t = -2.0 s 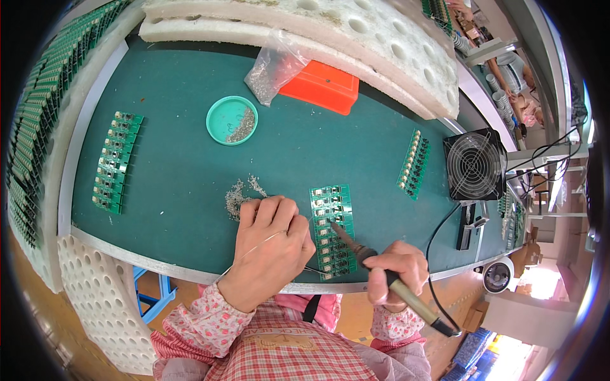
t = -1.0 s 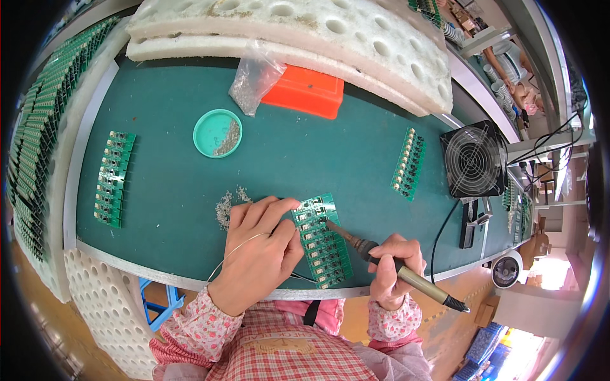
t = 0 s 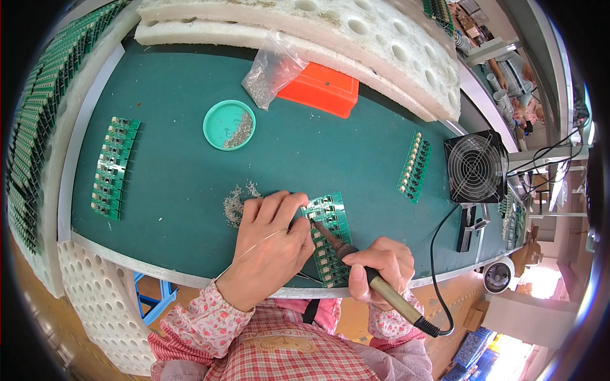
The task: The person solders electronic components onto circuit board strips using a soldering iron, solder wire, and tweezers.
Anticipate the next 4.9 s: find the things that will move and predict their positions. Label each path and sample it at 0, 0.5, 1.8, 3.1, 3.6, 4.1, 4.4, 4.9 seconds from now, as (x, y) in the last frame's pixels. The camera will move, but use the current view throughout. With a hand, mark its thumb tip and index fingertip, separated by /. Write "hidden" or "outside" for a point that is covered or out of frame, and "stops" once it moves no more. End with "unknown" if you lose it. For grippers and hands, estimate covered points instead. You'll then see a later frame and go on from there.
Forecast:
soldering iron: (364, 270) (350, 280) (365, 260) (388, 264) (356, 245) (369, 243) (384, 277) (363, 270)
black tweezers: (306, 276) (306, 276) (306, 276) (299, 274) (169, 221) (165, 224) stops
thin solder wire: (254, 247) (253, 244) (250, 237) (238, 281) (126, 241) (267, 285) (270, 288) (269, 292)
left hand: (300, 234)/(297, 232) (296, 235)/(295, 235) (297, 226)/(293, 226) (279, 281)/(290, 271) (165, 224)/(163, 214) (302, 278)/(309, 261) (309, 279)/(317, 253) (307, 281)/(318, 254)
right hand: (347, 260)/(353, 257) (335, 265)/(339, 265) (345, 249)/(350, 245) (376, 253)/(379, 250) (321, 258)/(352, 226) (338, 255)/(362, 221) (367, 266)/(382, 261) (342, 258)/(358, 256)

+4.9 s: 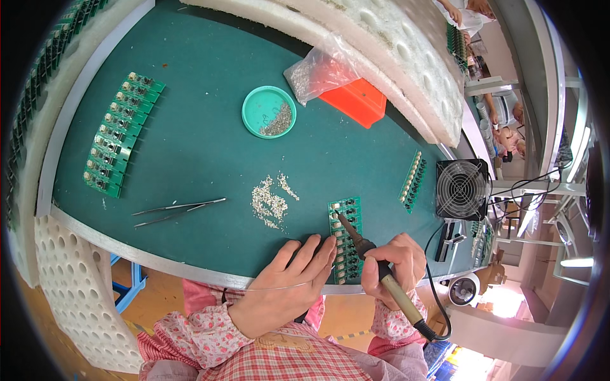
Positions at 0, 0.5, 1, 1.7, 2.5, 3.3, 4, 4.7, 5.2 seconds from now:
soldering iron: (379, 267) (370, 270) (368, 267) (370, 252) (380, 249) (379, 250) (383, 254) (381, 257) (379, 259)
green circuit board strip: (347, 239) (347, 238) (346, 239) (343, 236) (341, 220) (342, 222) (342, 224) (339, 222) (346, 223)
thin solder wire: (274, 288) (274, 289) (275, 287) (263, 265) (315, 206) stops
left hand: (314, 277)/(327, 252) (312, 280)/(326, 252) (311, 279)/(325, 252) (313, 261)/(322, 247) (328, 221)/(330, 197) (329, 215)/(330, 196) (327, 218)/(327, 199) (333, 216)/(333, 200) (327, 230)/(331, 194)
right hand: (361, 255)/(375, 254) (351, 255)/(367, 256) (353, 247)/(365, 253) (330, 259)/(377, 233) (331, 261)/(391, 234) (340, 259)/(393, 236) (339, 264)/(396, 240) unknown

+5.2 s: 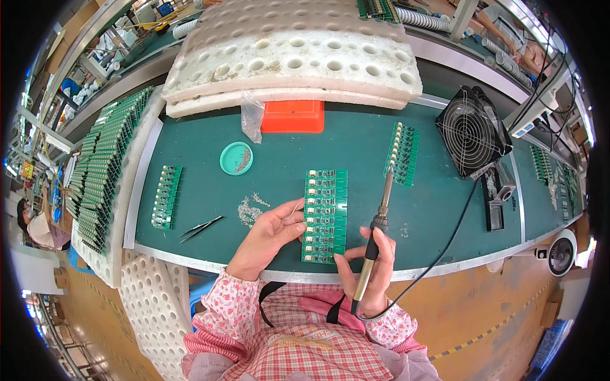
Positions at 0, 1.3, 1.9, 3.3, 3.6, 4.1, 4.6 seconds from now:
soldering iron: (374, 243) (380, 281) (373, 277) (364, 285) (368, 283) (384, 276) (384, 274)
black tweezers: (201, 228) (201, 228) (201, 228) (201, 228) (201, 228) (207, 226) (249, 261)
thin solder wire: (294, 210) (269, 252) (274, 249) (274, 249) (273, 248) (183, 245) (223, 261)
left hand: (305, 226)/(311, 198) (307, 252)/(303, 251) (310, 249)/(306, 247) (310, 249)/(306, 247) (310, 248)/(306, 246) (203, 239)/(203, 226) (260, 261)/(261, 253)
right hand: (337, 256)/(374, 226) (365, 275)/(376, 271) (354, 270)/(366, 266) (344, 279)/(358, 271) (347, 277)/(361, 270) (380, 275)/(386, 268) (379, 267)/(381, 264)

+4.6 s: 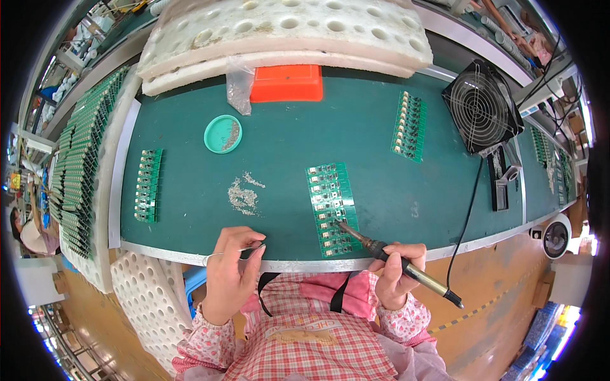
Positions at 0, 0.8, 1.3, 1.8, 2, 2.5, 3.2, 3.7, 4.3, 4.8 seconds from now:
soldering iron: (396, 259) (381, 260) (380, 261) (374, 266) (371, 268) (379, 264) stops
black tweezers: (246, 251) (291, 235) (298, 237) (298, 237) (295, 236) (296, 238) stops
thin solder wire: (216, 254) (250, 242) (253, 245) (254, 245) stops
left hand: (258, 250)/(258, 242) (304, 231)/(309, 218) stops
right hand: (390, 252)/(392, 247) (365, 253)/(372, 249) (362, 254)/(371, 249) (353, 258)/(367, 251) (348, 261)/(363, 253) (359, 256)/(370, 251) (357, 258)/(368, 253) (355, 259)/(367, 253) (369, 260)/(375, 253) (359, 260)/(368, 254)

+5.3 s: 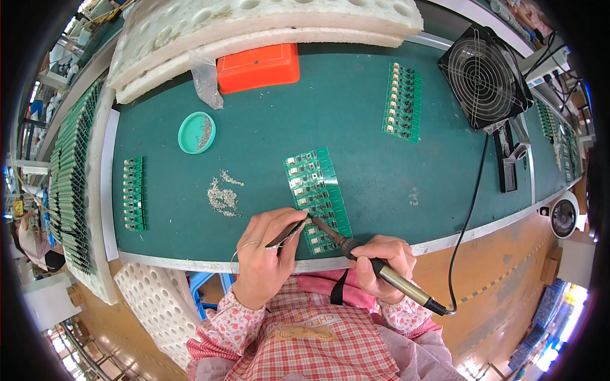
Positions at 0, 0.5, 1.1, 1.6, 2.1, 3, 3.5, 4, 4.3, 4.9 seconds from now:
soldering iron: (372, 262) (371, 262) (369, 263) (382, 262) (389, 259) (380, 258) (373, 259) stops
black tweezers: (287, 232) (292, 230) (301, 222) (309, 212) (231, 233) (278, 229) (280, 234) stops
thin solder wire: (243, 246) (242, 241) (244, 232) (246, 223) (202, 245) (236, 239) (236, 243) stops
left hand: (296, 225)/(299, 214) (294, 226)/(301, 214) (297, 224)/(305, 212) (301, 221)/(307, 209) (249, 231)/(249, 220) (291, 222)/(295, 212) stops
right hand: (348, 257)/(359, 249) (348, 256)/(358, 251) (345, 256)/(356, 249) (358, 255)/(371, 249) (372, 251)/(382, 243) (361, 249)/(369, 243) (351, 252)/(360, 245) (345, 254)/(356, 248) stops

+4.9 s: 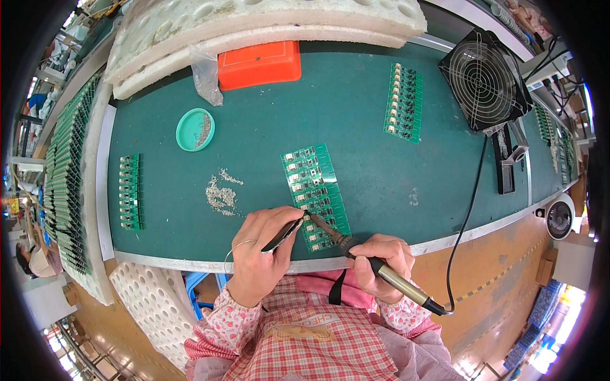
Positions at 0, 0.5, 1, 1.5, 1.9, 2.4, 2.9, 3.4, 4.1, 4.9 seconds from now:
soldering iron: (371, 261) (371, 261) (376, 262) (376, 262) (375, 261) (372, 257) (372, 256) (392, 255) (306, 190) (300, 172)
black tweezers: (282, 235) (280, 232) (282, 236) (278, 232) (281, 234) (271, 225) (260, 216) (250, 207) (227, 196) (209, 199)
thin solder wire: (238, 244) (237, 244) (240, 245) (236, 243) (238, 244) (228, 238) (218, 232) (208, 226) (193, 224) (180, 227)
right hand: (346, 255)/(358, 248) (347, 256)/(357, 249) (353, 256)/(363, 250) (353, 256)/(365, 248) (352, 256)/(363, 248) (353, 252)/(358, 243) (348, 252)/(354, 245) (367, 250)/(374, 246) (291, 202)/(286, 190) (286, 177)/(282, 168)

